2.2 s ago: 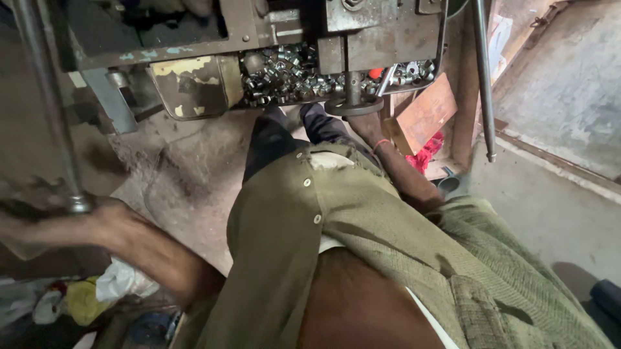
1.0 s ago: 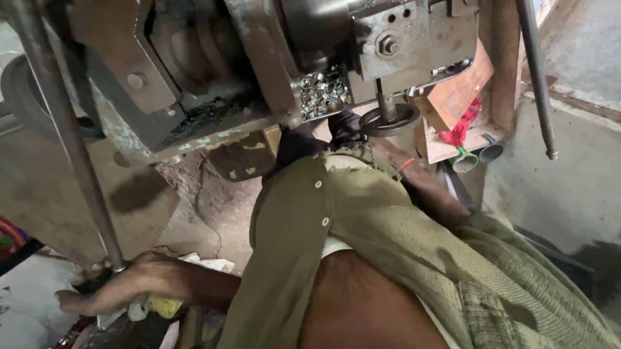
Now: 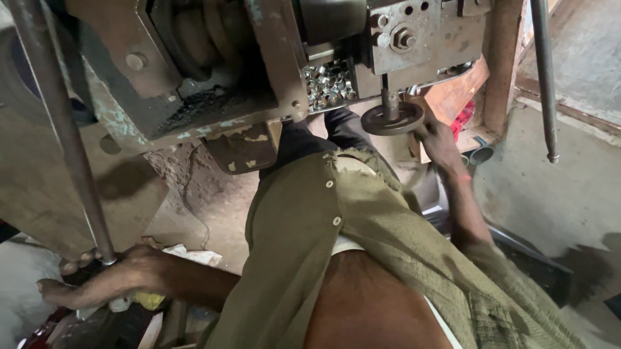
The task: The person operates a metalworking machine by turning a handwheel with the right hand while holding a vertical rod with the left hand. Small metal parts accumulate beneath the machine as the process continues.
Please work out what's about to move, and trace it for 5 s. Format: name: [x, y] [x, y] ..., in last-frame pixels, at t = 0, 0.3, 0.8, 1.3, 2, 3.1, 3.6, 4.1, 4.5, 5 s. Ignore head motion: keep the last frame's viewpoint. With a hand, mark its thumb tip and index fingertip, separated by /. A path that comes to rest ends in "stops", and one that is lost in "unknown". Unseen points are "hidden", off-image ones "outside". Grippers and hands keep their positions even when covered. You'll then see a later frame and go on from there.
long metal lever rod with black knob: [66, 134] [65, 135] [66, 138] [66, 141] [68, 145] [66, 141] [71, 140] [71, 143] [64, 142] [76, 142]
left hand: [46, 286]/[48, 271] [48, 291]/[35, 282] [42, 291]/[48, 275] [48, 293]/[32, 285] [50, 296]/[32, 283] [35, 291]/[30, 272] [44, 291]/[58, 273] [42, 295]/[34, 275] [44, 296]/[31, 276] [85, 269]/[47, 284]
right hand: [410, 127]/[409, 123] [367, 132]/[372, 135] [417, 118]/[394, 137] [434, 109]/[407, 123] [363, 124]/[368, 124] [393, 125]/[394, 118] [421, 118]/[404, 112] [422, 116]/[401, 124] [395, 120]/[389, 111] [376, 120]/[374, 108]

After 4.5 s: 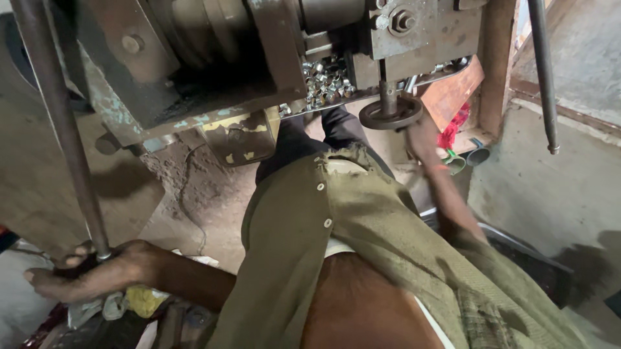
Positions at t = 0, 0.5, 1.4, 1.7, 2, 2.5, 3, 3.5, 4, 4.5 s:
long metal lever rod with black knob: [66, 131] [78, 131] [72, 132] [74, 132] [69, 134] [79, 134] [68, 132] [69, 134] [74, 132] [75, 139]
left hand: [41, 286]/[28, 267] [84, 259]/[45, 274] [45, 284]/[35, 264] [43, 283]/[42, 258] [41, 282]/[48, 263] [78, 266]/[45, 277] [39, 288]/[22, 268] [44, 286]/[34, 263] [43, 286]/[25, 265] [67, 277]/[35, 275]
right hand: [397, 116]/[391, 107] [378, 117]/[376, 105] [433, 104]/[406, 101] [408, 117]/[395, 113] [384, 118]/[382, 115] [379, 113]/[377, 107] [381, 121]/[388, 108] [432, 102]/[404, 99] [363, 126]/[364, 122] [382, 127]/[380, 112]

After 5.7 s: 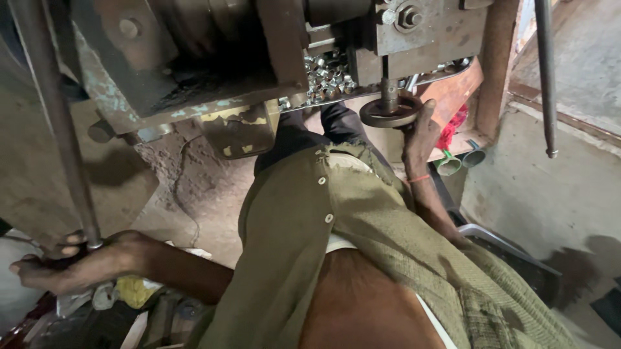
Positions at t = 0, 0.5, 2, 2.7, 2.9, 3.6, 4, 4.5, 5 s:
left hand: [29, 282]/[22, 253] [29, 282]/[12, 264] [26, 283]/[12, 260] [22, 285]/[21, 253] [24, 283]/[19, 255] [21, 282]/[16, 256] [53, 283]/[25, 268] [46, 284]/[22, 274] [26, 277]/[6, 258]
right hand: [432, 97]/[403, 94] [370, 112]/[369, 109] [431, 106]/[403, 100] [376, 110]/[376, 108] [382, 130]/[377, 121] [388, 116]/[388, 99] [410, 107]/[390, 107] [434, 100]/[404, 98] [396, 119]/[391, 111]

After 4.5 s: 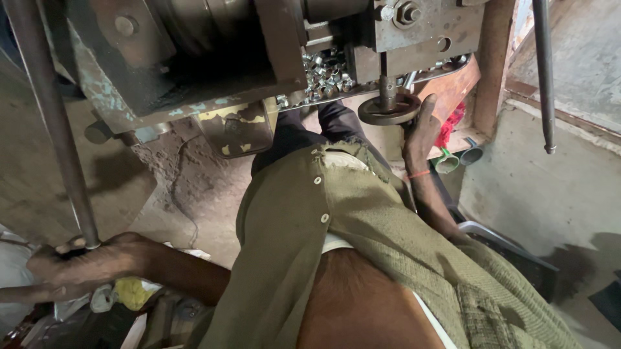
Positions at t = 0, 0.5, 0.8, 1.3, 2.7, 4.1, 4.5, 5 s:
long metal lever rod with black knob: [57, 122] [57, 122] [71, 120] [58, 121] [62, 116] [62, 122] [61, 122] [55, 121]
left hand: [49, 282]/[25, 273] [30, 275]/[9, 256] [80, 254]/[42, 263] [35, 278]/[13, 259] [39, 275]/[33, 256] [35, 280]/[19, 257] [53, 280]/[21, 264] [23, 278]/[15, 253]
right hand: [436, 100]/[406, 97] [398, 118]/[393, 111] [376, 115]/[376, 110] [388, 115]/[387, 104] [399, 124]/[393, 117] [434, 100]/[400, 103] [415, 104]/[391, 110] [381, 131]/[376, 133]

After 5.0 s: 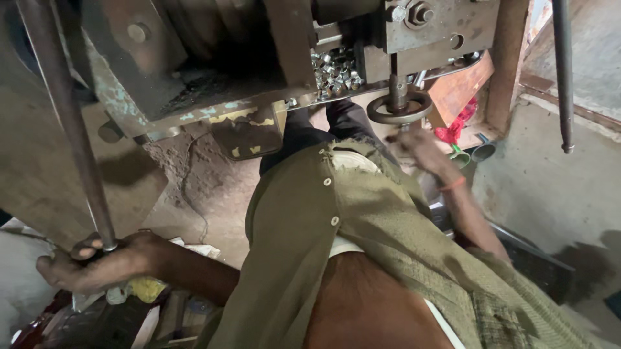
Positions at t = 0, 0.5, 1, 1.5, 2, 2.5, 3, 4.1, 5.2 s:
long metal lever rod with black knob: [73, 124] [76, 119] [80, 119] [78, 121] [77, 117] [94, 127] [78, 126] [75, 125] [73, 124]
left hand: [47, 277]/[39, 253] [55, 274]/[41, 254] [61, 271]/[44, 257] [69, 258]/[41, 259] [79, 250]/[58, 257] [105, 243]/[74, 261] [53, 273]/[39, 257] [80, 251]/[50, 259] [52, 281]/[38, 258]
right hand: [393, 130]/[388, 132] [372, 126]/[385, 116] [393, 119]/[392, 109] [451, 95]/[418, 104] [389, 115]/[392, 102] [388, 116]/[385, 109] [399, 116]/[400, 101] [369, 116]/[377, 108] [388, 115]/[393, 100]

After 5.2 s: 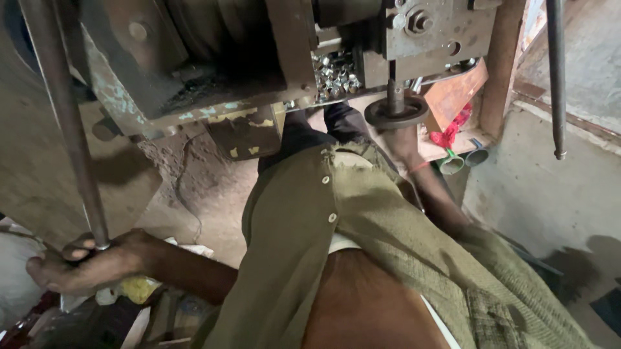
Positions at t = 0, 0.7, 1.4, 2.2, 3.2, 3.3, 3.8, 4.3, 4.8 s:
left hand: [45, 282]/[30, 257] [94, 244]/[55, 265] [83, 252]/[52, 263] [57, 269]/[36, 260] [76, 249]/[46, 264] [77, 251]/[47, 263] [56, 272]/[36, 266] [43, 276]/[29, 259] [54, 276]/[35, 259]
right hand: [385, 118]/[390, 104] [435, 109]/[410, 107] [391, 121]/[389, 114] [383, 122]/[383, 117] [387, 118]/[384, 113] [406, 121]/[399, 120] [379, 117]/[384, 104] [379, 122]/[378, 116] [447, 101]/[410, 105]

